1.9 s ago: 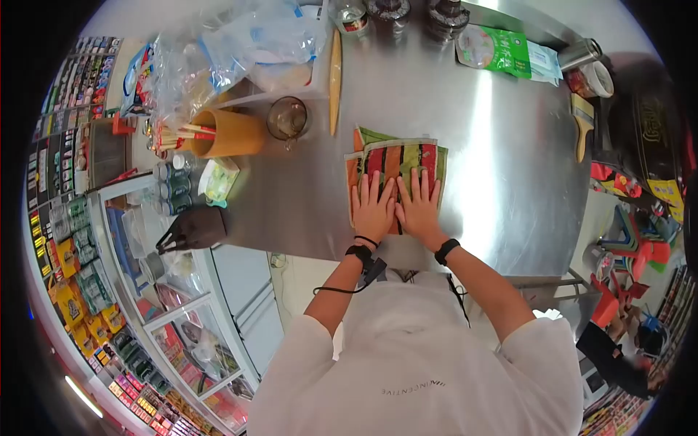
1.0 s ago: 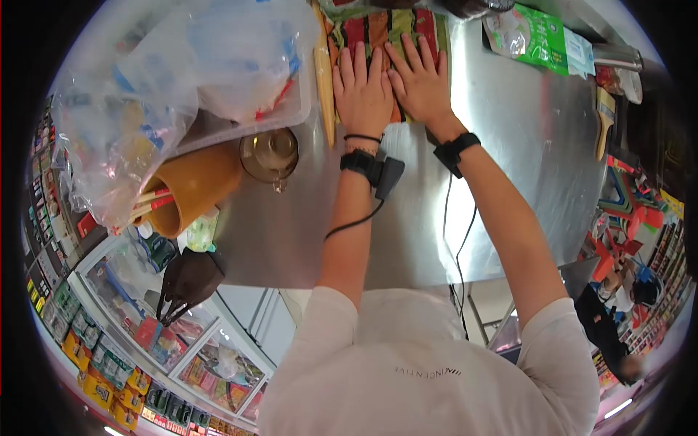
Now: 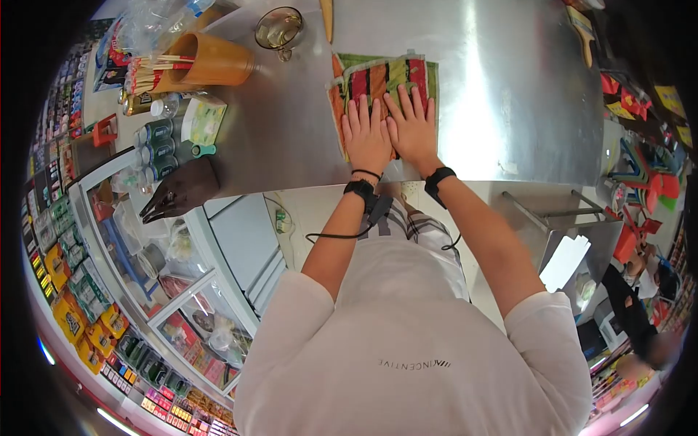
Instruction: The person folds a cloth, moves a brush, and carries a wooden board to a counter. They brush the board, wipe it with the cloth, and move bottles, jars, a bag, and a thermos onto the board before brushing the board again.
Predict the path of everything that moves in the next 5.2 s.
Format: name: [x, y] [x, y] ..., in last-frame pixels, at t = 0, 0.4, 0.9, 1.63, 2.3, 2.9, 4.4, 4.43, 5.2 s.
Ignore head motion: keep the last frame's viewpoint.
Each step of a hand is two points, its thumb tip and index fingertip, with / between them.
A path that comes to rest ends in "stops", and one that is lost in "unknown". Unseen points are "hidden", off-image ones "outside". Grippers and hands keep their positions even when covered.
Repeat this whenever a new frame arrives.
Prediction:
striped red, green and orange cloth: [385, 106] [414, 143] [433, 92] outside [446, 47] [496, 146] [502, 26] [505, 33] [553, 140]
left hand: [383, 122]/[377, 101] [420, 162]/[413, 138] [432, 108]/[431, 84] outside [449, 65]/[442, 44] [494, 166]/[493, 143] [506, 44]/[503, 24] [507, 50]/[504, 29] [548, 160]/[549, 138]
right hand: [390, 119]/[388, 96] [428, 162]/[427, 139] [441, 108]/[443, 85] outside [457, 63]/[457, 43] [504, 169]/[507, 147] [515, 43]/[514, 25] [517, 49]/[517, 31] [559, 160]/[564, 140]

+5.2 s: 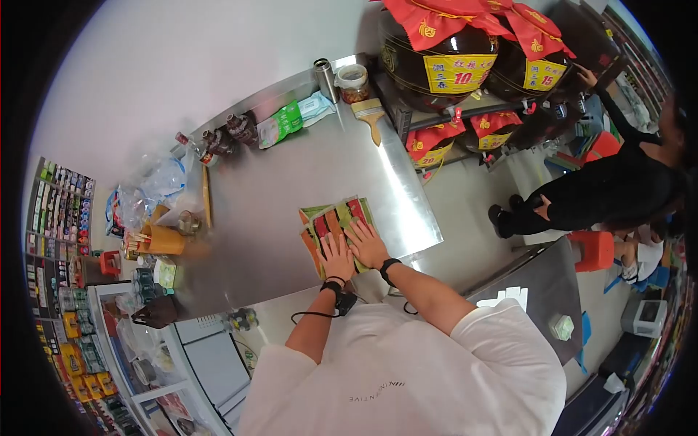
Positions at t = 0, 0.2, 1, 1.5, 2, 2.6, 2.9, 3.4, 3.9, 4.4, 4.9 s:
striped red, green and orange cloth: [339, 234] [342, 236] [312, 142] [318, 159] [355, 229] [354, 201] [349, 190] [345, 185] [351, 187] [400, 226] [385, 190]
wide wooden-handled brush: [370, 116] [370, 116] [370, 116] [370, 116] [370, 116] [370, 116] [369, 115] [279, 219] [282, 234] stops
left hand: [349, 252]/[340, 235] [352, 252]/[343, 235] [317, 145]/[312, 134] [324, 165]/[320, 154] [363, 242]/[356, 226] [363, 210]/[355, 194] [360, 197]/[351, 182] [357, 197]/[346, 183] [355, 209]/[345, 193] [405, 246]/[395, 230] [386, 208]/[380, 191]
right hand: [351, 246]/[346, 229] [354, 248]/[350, 230] [321, 145]/[318, 133] [329, 163]/[325, 151] [367, 238]/[363, 221] [371, 193]/[368, 183] [370, 135]/[379, 126] [298, 219]/[296, 215] [343, 190]/[340, 174] [409, 241]/[404, 224] [389, 200]/[384, 184]

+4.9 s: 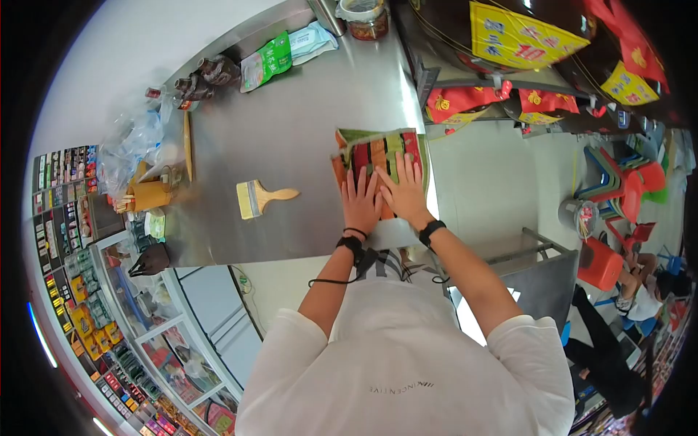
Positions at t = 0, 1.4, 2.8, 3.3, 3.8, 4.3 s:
striped red, green and orange cloth: [382, 172] [379, 192] [303, 103] [346, 184] [338, 198] [338, 203]
wide wooden-handled brush: [262, 197] [262, 197] [262, 197] [262, 197] [261, 194] [228, 198]
left hand: [378, 194]/[374, 172] [376, 216]/[372, 196] [293, 110]/[287, 96] [335, 207]/[330, 186] [334, 239]/[330, 219] [291, 265]/[288, 250]
right hand: [384, 187]/[380, 165] [382, 207]/[382, 185] [295, 105]/[291, 91] [339, 202]/[340, 182] [267, 205]/[257, 192] [231, 218]/[221, 207]

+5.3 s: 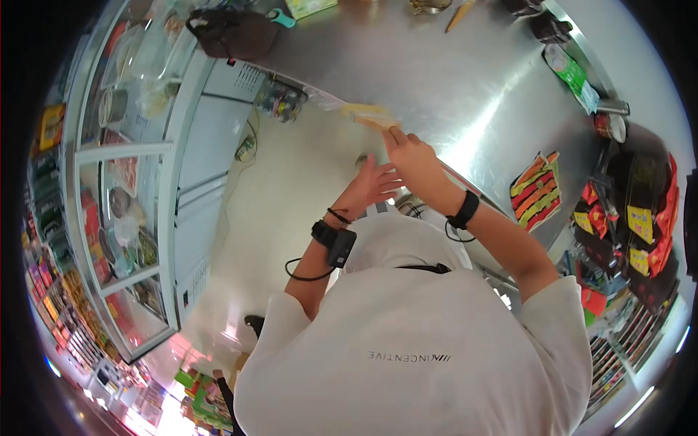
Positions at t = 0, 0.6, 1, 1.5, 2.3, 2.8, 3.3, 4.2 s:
striped red, green and orange cloth: [537, 192] [536, 188] [525, 174] [509, 132] [472, 102] [439, 94] [360, 51] [324, 56]
wide wooden-handled brush: [373, 119] [423, 111] [390, 112] [372, 64] [318, 49] [309, 43] [275, 145] [274, 167]
left hand: [382, 164]/[398, 168] [420, 123]/[420, 130] [396, 127]/[399, 131] [381, 75]/[383, 82] [306, 53]/[311, 65] [294, 49]/[302, 59] [257, 156]/[267, 163] [260, 179]/[270, 184]
right hand: [399, 159]/[387, 136] [545, 184]/[561, 184] [530, 162]/[546, 160] [520, 130]/[527, 115] [466, 90]/[484, 85] [425, 83]/[445, 74] [332, 51]/[346, 28] [301, 67]/[296, 45]

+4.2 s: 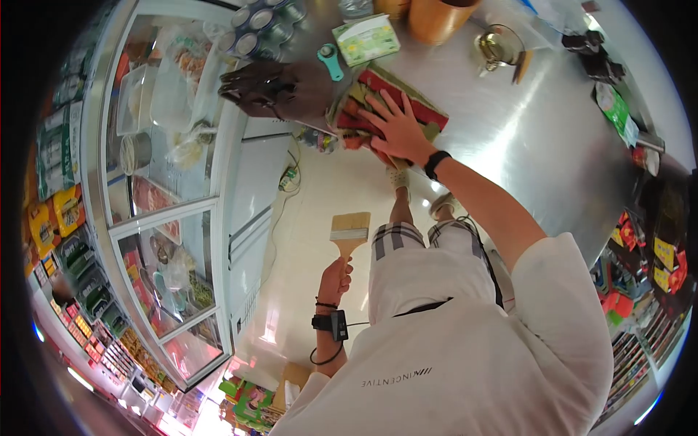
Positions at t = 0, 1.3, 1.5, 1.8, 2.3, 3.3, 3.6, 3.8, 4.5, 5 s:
striped red, green and orange cloth: [389, 114] [564, 194] [567, 190] [563, 170] [567, 93] [556, 221] [566, 216] [586, 189] [608, 162] [588, 254]
wide wooden-handled brush: [349, 239] [445, 79] stops
left hand: [340, 258]/[350, 260] [452, 103]/[441, 92] [561, 199]/[561, 181] [556, 177]/[556, 155] [564, 90]/[561, 72] [545, 226]/[549, 207] [562, 218]/[569, 201] [582, 189]/[587, 173] [604, 165]/[606, 150] [580, 259]/[588, 246]
right hand: [373, 139]/[364, 112] [559, 204]/[568, 189] [560, 200]/[567, 183] [562, 177]/[570, 163] [571, 96]/[577, 86] [555, 234]/[564, 218] [567, 226]/[575, 214] [587, 198]/[595, 188] [608, 172]/[613, 163] [585, 267]/[592, 258]

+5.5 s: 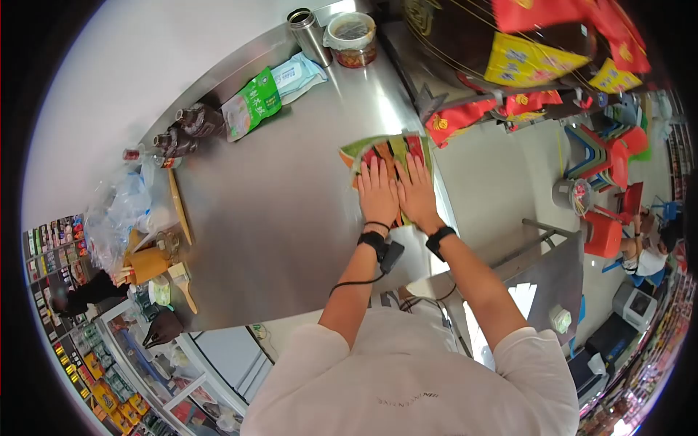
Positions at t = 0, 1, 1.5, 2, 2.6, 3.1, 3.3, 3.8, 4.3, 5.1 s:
striped red, green and orange cloth: [389, 177] [380, 163] [397, 253] [394, 247] [390, 249] [385, 234] [372, 217] [379, 253] [244, 339] [173, 323]
left hand: [393, 181]/[382, 161] [379, 170]/[367, 152] [377, 254]/[372, 239] [341, 212]/[341, 217] [355, 221]/[348, 202] [342, 231]/[339, 220] [326, 247]/[327, 239] [360, 291]/[360, 286] [211, 341]/[207, 334] [157, 329]/[154, 325]
right hand: [400, 183]/[400, 162] [387, 169]/[388, 146] [420, 263]/[418, 246] [368, 231]/[361, 223] [395, 217]/[387, 195] [435, 215]/[437, 206] [438, 233]/[436, 222] [432, 263]/[427, 257] [278, 315]/[270, 309] [175, 303]/[174, 300]

